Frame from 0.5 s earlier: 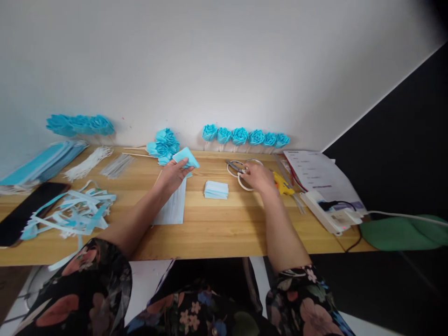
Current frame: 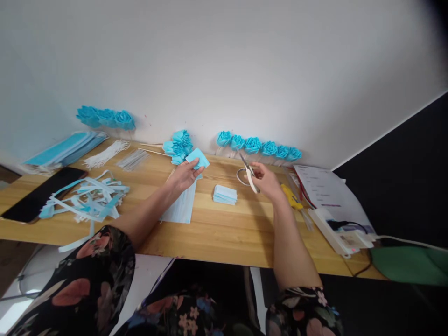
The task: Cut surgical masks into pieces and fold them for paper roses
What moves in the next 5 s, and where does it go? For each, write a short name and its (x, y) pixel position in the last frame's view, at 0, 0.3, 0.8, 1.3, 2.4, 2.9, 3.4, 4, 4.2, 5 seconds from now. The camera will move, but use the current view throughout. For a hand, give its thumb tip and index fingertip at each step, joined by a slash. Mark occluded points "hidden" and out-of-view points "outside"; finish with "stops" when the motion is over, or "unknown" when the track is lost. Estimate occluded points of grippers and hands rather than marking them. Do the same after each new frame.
white-handled scissors: (249, 174) (233, 176) (222, 184) stops
left hand: (201, 158)/(196, 157) (196, 157)/(192, 156) (197, 153)/(191, 154) (203, 158)/(200, 157) (206, 159)/(205, 159) (205, 160)/(203, 158) (208, 161)/(204, 161) stops
right hand: (245, 176)/(246, 166) (239, 174)/(220, 174) (227, 181)/(211, 187) (224, 181)/(209, 184) (226, 178)/(212, 182) (224, 179)/(211, 182) stops

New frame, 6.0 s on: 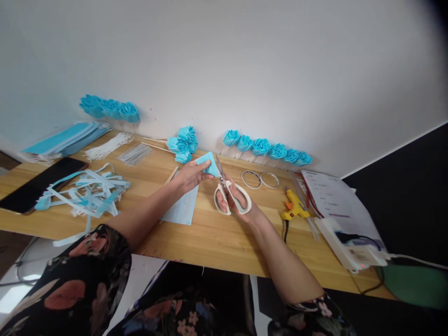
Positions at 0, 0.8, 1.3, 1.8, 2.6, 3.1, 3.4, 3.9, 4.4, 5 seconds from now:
white-handled scissors: (225, 185) (225, 184) (225, 184) (227, 184) (227, 184) (229, 182) (255, 175) (254, 183) (262, 192) (262, 192)
folded blue-and-white mask piece: (208, 164) (211, 166) (210, 165) (214, 169) (214, 170) (214, 170) (211, 169) (213, 172) (218, 179) (225, 179)
left hand: (214, 161)/(213, 163) (217, 163)/(216, 166) (214, 159)/(214, 162) (218, 166)/(218, 170) (220, 167)/(220, 171) (220, 167)/(219, 172) (217, 164)/(215, 167) (219, 167)/(214, 171) (227, 176)/(219, 180) (226, 177)/(219, 181)
right hand: (230, 184)/(215, 177) (229, 182)/(220, 168) (229, 183)/(219, 168) (231, 182)/(219, 169) (231, 183)/(222, 167) (231, 184)/(223, 167) (245, 177)/(248, 168) (255, 185)/(255, 181) (220, 185)/(222, 182) (228, 178)/(230, 181)

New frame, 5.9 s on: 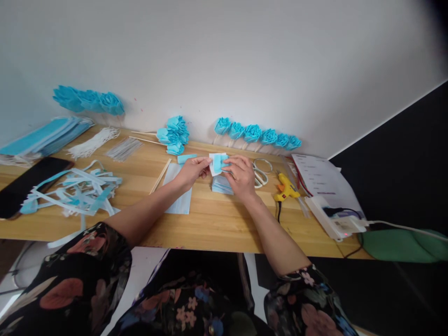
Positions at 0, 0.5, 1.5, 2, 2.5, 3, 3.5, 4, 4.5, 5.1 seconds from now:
folded blue-and-white mask piece: (218, 163) (215, 174) (219, 176) (220, 172) (221, 171) (220, 170) (220, 171) (219, 174) (238, 160) (232, 175)
left hand: (215, 159)/(210, 168) (211, 157)/(206, 165) (222, 170)/(218, 172) (219, 164)/(214, 166) (223, 169)/(218, 168) (223, 166)/(217, 170) (222, 167)/(217, 170) (219, 168)/(213, 174) (220, 176)/(222, 177) (224, 215)/(225, 204)
right hand: (222, 169)/(220, 172) (220, 174)/(219, 179) (224, 167)/(224, 161) (227, 165)/(226, 167) (230, 163)/(228, 165) (230, 162)/(228, 165) (229, 163)/(228, 165) (225, 167)/(222, 162) (247, 156)/(245, 159) (236, 167)/(236, 170)

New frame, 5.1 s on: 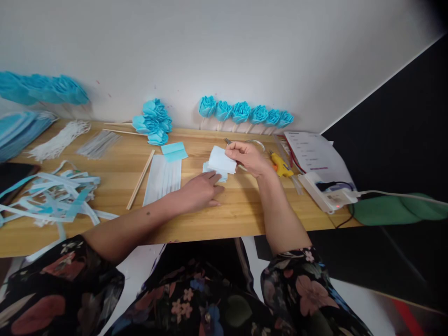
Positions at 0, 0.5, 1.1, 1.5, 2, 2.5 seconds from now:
folded blue-and-white mask piece: (222, 161) (216, 169) (218, 172) (216, 171) (216, 172) (212, 171)
left hand: (218, 203)/(219, 192) (215, 203)/(215, 195) (215, 186)/(216, 182) (217, 194)/(216, 189) stops
right hand: (225, 151)/(225, 155) (216, 165)/(218, 168) (218, 165)/(217, 168) (215, 161)/(210, 161) (214, 164)/(213, 166) (213, 165)/(211, 167)

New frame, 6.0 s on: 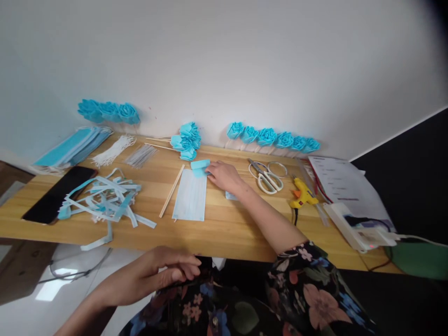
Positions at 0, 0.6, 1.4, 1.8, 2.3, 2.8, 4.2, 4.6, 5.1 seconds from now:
folded blue-and-white mask piece: (200, 168) (201, 163) (235, 167) (239, 170) (225, 176) (228, 180) (232, 178) stops
left hand: (183, 273)/(202, 266) (198, 179)/(193, 149) (236, 171)/(230, 170) (228, 170)/(219, 178) (220, 164)/(218, 165) (230, 178)/(231, 167) (231, 174)/(224, 178) stops
right hand: (209, 175)/(206, 175) (217, 163)/(214, 166) (253, 156)/(250, 160) (258, 161)/(254, 164) (237, 184)/(234, 187) (231, 180)/(228, 181) (238, 172)/(238, 179) stops

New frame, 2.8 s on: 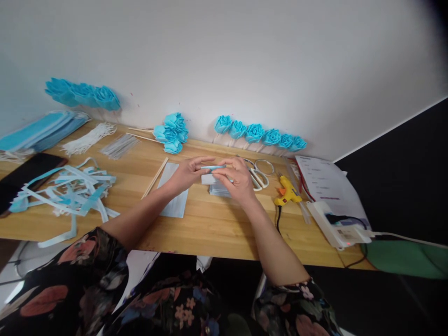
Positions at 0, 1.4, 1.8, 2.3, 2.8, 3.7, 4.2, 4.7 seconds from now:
left hand: (213, 171)/(215, 161) (214, 166)/(208, 172) (214, 168)/(207, 175) (214, 167)/(207, 175) (214, 168)/(208, 176) (210, 165)/(204, 166) (210, 163)/(203, 165) (219, 178)/(214, 177)
right hand: (214, 173)/(211, 175) (222, 166)/(222, 173) (222, 166)/(227, 176) (222, 166)/(224, 174) (224, 165)/(225, 174) (219, 170)/(224, 173) (220, 169)/(222, 169) (221, 167)/(220, 170)

